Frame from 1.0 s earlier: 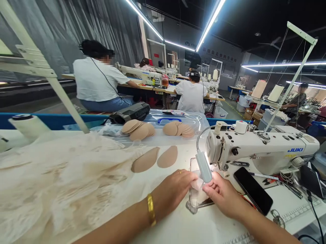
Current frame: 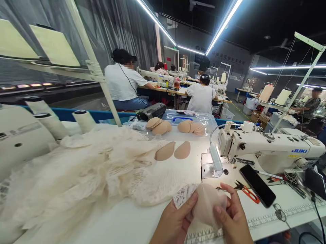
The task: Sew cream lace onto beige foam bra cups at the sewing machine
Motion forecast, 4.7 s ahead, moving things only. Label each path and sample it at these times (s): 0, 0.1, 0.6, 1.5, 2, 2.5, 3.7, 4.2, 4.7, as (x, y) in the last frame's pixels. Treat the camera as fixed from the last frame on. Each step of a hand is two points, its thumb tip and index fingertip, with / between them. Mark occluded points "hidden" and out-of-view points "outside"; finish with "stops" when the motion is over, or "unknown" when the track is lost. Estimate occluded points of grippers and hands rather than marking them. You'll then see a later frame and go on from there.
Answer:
beige foam cup covered with cream lace: (205, 205) (206, 205) (208, 205) (210, 201) (216, 195) (217, 193) (215, 184) (217, 181) (218, 175)
left hand: (200, 192)/(198, 182) (201, 192)/(200, 185) (202, 188)/(204, 186) (202, 200)/(200, 206) (204, 194)/(202, 201) (206, 192)/(205, 198) (205, 175)/(208, 185) unknown
right hand: (217, 207)/(220, 187) (218, 205)/(221, 185) (218, 205)/(220, 186) (217, 176)/(218, 185) (226, 178)/(224, 185) (227, 178)/(222, 182) (223, 183)/(222, 191) (230, 178)/(224, 180) (229, 174)/(221, 176)

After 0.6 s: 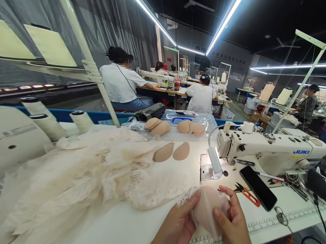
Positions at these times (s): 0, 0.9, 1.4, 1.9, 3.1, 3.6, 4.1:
beige foam cup covered with cream lace: (207, 209) (209, 204) (215, 197) (216, 196) (214, 187) (217, 183) (218, 177)
left hand: (201, 191)/(203, 189) (200, 203)/(199, 209) (203, 197)/(200, 204) (205, 195)/(203, 201) (204, 177)/(207, 188) unknown
right hand: (217, 209)/(220, 189) (217, 178)/(218, 187) (226, 180)/(223, 187) (227, 180)/(221, 184) (222, 186)/(221, 193) (230, 180)/(224, 182) (229, 176)/(221, 178)

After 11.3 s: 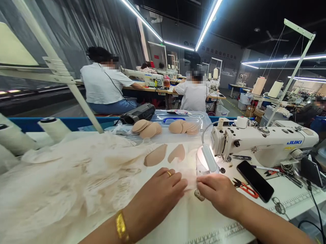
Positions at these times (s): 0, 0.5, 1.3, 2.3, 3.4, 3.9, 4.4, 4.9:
cream lace piece: (187, 180) (196, 178) (194, 171) (200, 163) (180, 216) (187, 216) (192, 216) (196, 215)
beige teardrop foam bra cup: (187, 179) (202, 183) (206, 181) hidden (184, 221) (195, 218) (205, 214) (204, 216)
left hand: (178, 191)/(177, 200) (195, 181)/(197, 190) (202, 180)/(203, 186) (206, 169)/(207, 174) (173, 212)/(180, 210) (183, 199)/(189, 195) (186, 203)/(193, 194) (194, 196)/(198, 190)
right hand: (203, 187)/(196, 193) (215, 181)/(210, 186) (217, 181)/(211, 186) (220, 178)/(219, 184) (195, 231)/(194, 215) (205, 212)/(205, 197) (207, 216)/(208, 192) (212, 210)/(212, 184)

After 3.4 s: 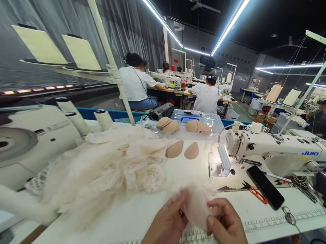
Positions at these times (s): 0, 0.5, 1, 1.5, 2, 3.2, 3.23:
cream lace piece: (196, 203) (201, 205) (207, 205) (209, 205) (211, 206) (218, 203) (218, 203)
beige teardrop foam bra cup: (200, 208) (208, 208) (217, 206) (216, 207) (217, 206) (220, 192) (220, 192)
left hand: (192, 197)/(196, 199) (200, 189)/(204, 187) (203, 192)/(208, 187) (209, 187)/(212, 184) (213, 188)/(216, 184) (207, 203)/(209, 203) (207, 204)/(210, 204)
right hand: (209, 218)/(207, 206) (217, 204)/(216, 192) (219, 208)/(219, 189) (224, 204)/(223, 182) (221, 205)/(224, 181) (229, 179)/(223, 184) (229, 179)/(223, 184)

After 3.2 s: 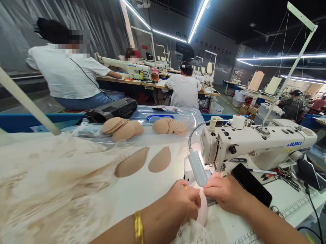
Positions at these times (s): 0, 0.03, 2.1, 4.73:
cream lace piece: (200, 225) (200, 225) (200, 197) (200, 189)
beige teardrop foam bra cup: (202, 209) (202, 209) (199, 188) (199, 192)
left hand: (185, 227)/(189, 228) (186, 228)/(190, 228) (180, 197)/(195, 195) (188, 187)/(203, 188)
right hand: (213, 189)/(205, 198) (212, 189)/(206, 198) (222, 180)/(212, 183) (211, 182)/(206, 180)

